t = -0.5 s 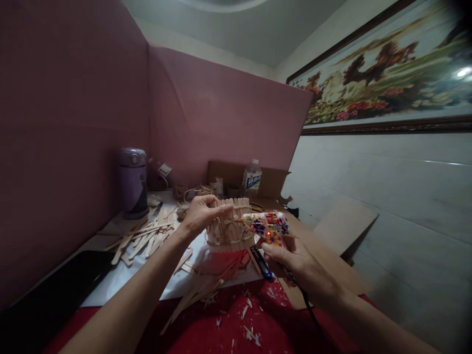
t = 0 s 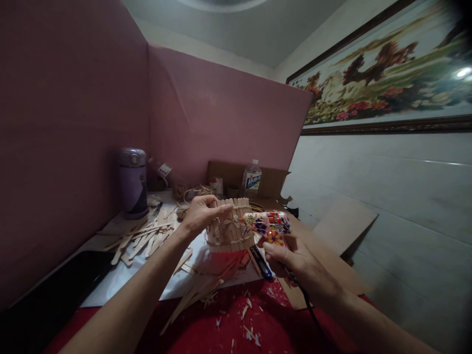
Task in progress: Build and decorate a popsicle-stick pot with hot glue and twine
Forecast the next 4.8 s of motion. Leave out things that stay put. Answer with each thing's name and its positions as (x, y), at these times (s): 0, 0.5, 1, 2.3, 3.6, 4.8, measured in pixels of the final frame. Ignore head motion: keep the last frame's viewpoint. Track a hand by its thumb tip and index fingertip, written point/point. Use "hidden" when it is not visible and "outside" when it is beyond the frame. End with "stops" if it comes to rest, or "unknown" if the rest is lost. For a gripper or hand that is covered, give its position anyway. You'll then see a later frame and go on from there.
floral hot glue gun: (272, 227) (297, 218) (297, 250) (304, 256) stops
right hand: (263, 241)/(276, 259) (288, 230)/(298, 253) (296, 248)/(295, 242) (260, 213)/(257, 217) (259, 210)/(256, 216) (256, 209)/(256, 217)

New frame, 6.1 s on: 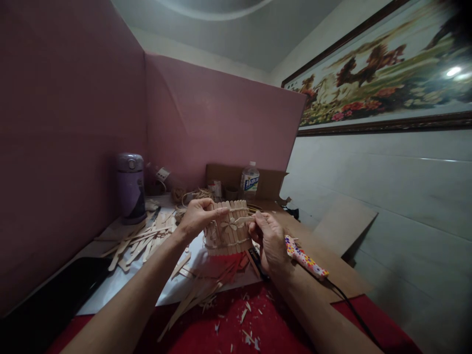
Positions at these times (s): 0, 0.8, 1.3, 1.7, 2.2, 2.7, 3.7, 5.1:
left hand: (230, 210)/(211, 216) (230, 210)/(223, 208) (232, 217)/(228, 205) (230, 217)/(226, 208) (229, 212)/(220, 204) (230, 214)/(224, 203) (232, 211)/(230, 204) (232, 211)/(230, 204)
right hand: (255, 212)/(255, 220) (254, 210)/(254, 220) (254, 208)/(253, 218) (256, 207)/(253, 220) (262, 223)/(257, 226) (253, 222)/(249, 218) (242, 231)/(233, 225) (238, 232)/(232, 225)

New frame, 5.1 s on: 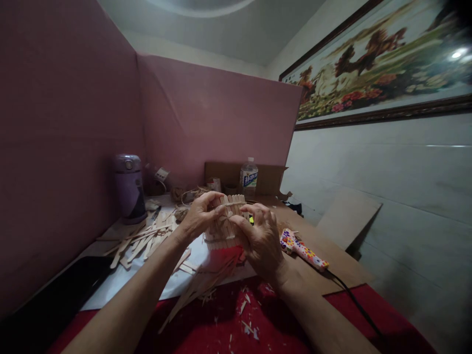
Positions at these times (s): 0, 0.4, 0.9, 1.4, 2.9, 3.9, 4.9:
left hand: (229, 206)/(227, 199) (228, 206)/(227, 200) (228, 206)/(226, 200) (228, 206)/(226, 199) (221, 202)/(219, 198) (220, 196)/(219, 201) (223, 199)/(223, 203)
right hand: (235, 227)/(229, 220) (241, 223)/(235, 217) (236, 224)/(230, 219) (245, 221)/(236, 215) (244, 220)/(242, 209) (224, 236)/(227, 213) (233, 215)/(234, 220)

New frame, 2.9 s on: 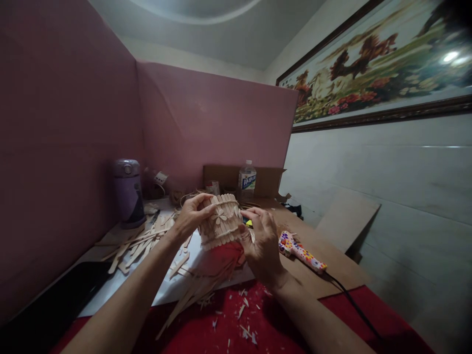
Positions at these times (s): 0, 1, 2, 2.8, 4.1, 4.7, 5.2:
right hand: (242, 223)/(240, 212) (222, 240)/(225, 217) (231, 219)/(232, 224) (233, 213)/(231, 219) (232, 214)/(232, 221) (233, 216)/(233, 224) (238, 214)/(236, 219)

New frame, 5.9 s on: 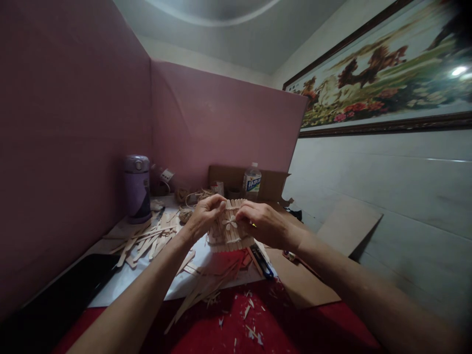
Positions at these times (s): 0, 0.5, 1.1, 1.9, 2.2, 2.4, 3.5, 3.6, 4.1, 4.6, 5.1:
popsicle-stick pot: (230, 225) (230, 226) (230, 226) (231, 226) (231, 227) (234, 221) (228, 220) (227, 220) (228, 219) (221, 219) (225, 218)
left hand: (229, 203)/(227, 209) (230, 203)/(228, 210) (230, 203)/(227, 210) (231, 204)/(228, 211) (230, 205)/(229, 211) (236, 215)/(232, 221) (218, 197)/(210, 207) (218, 197)/(210, 207) (218, 197)/(212, 206) (210, 197)/(203, 204) (212, 196)/(209, 205)
right hand: (240, 218)/(238, 223) (242, 217)/(240, 222) (240, 219)/(240, 225) (243, 220)/(240, 226) (243, 220)/(242, 227) (253, 223)/(245, 233) (249, 208)/(241, 208) (244, 212)/(240, 213) (246, 205)/(241, 208) unknown

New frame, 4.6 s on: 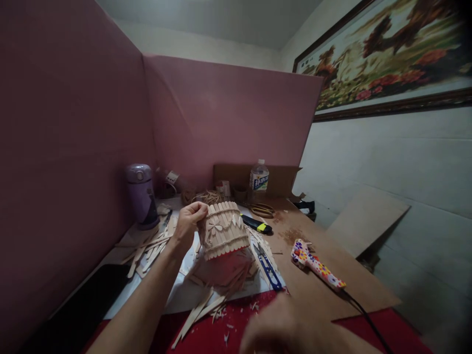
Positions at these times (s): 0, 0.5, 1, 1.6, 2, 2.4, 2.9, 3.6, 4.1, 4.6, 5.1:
popsicle-stick pot: (224, 230) (229, 229) (229, 229) (231, 231) (231, 230) (230, 230) (230, 230) (233, 229) (238, 223) (241, 220) (231, 217)
left hand: (212, 208)/(206, 214) (214, 207)/(211, 216) (233, 223)/(230, 202) (233, 225)/(231, 205) (232, 223)/(229, 205) (230, 218)/(230, 204) (209, 198)/(214, 205) (194, 207)/(193, 203) (203, 216)/(204, 219) (225, 226)/(227, 222) (213, 211)/(213, 212)

